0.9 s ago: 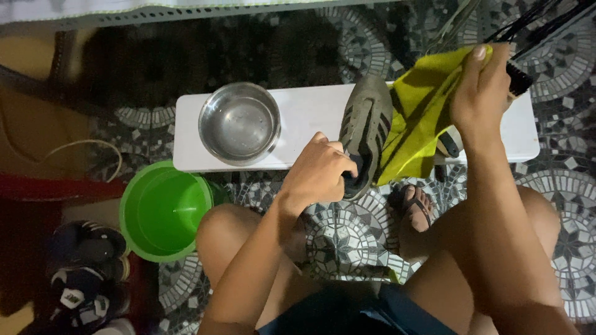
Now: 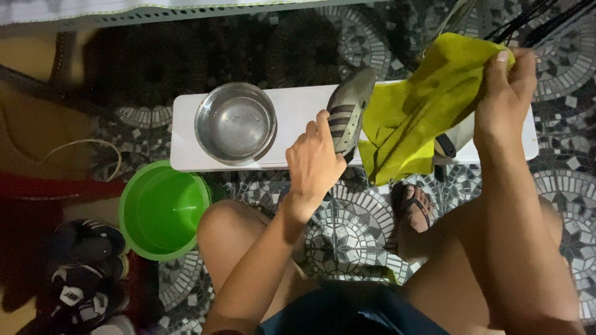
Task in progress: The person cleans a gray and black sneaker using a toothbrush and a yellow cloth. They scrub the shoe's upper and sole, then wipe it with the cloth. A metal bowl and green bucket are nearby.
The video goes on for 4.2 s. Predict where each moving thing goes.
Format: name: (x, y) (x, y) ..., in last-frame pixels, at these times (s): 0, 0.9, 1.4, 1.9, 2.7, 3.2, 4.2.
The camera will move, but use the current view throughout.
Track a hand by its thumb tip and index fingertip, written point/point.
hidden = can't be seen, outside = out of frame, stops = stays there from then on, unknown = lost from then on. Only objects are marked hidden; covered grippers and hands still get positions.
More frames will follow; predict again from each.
gray and black sneaker: (347, 116) (362, 139) (367, 120) (368, 118) (362, 138) (367, 132) (360, 134)
yellow cloth: (424, 107) (400, 115) (396, 124) (404, 121) (398, 117) (420, 108) (386, 108)
left hand: (329, 154)/(325, 116) (363, 172)/(347, 113) (359, 166)/(343, 107) (371, 169)/(349, 112) (369, 143)/(340, 115) (385, 157)/(343, 103) (373, 148)/(333, 109)
right hand: (506, 52)/(499, 64) (357, 96)/(355, 96) (427, 61)/(405, 56) (359, 112)/(402, 81) (408, 93)/(398, 100) (439, 87)/(430, 84) (382, 118)/(397, 69)

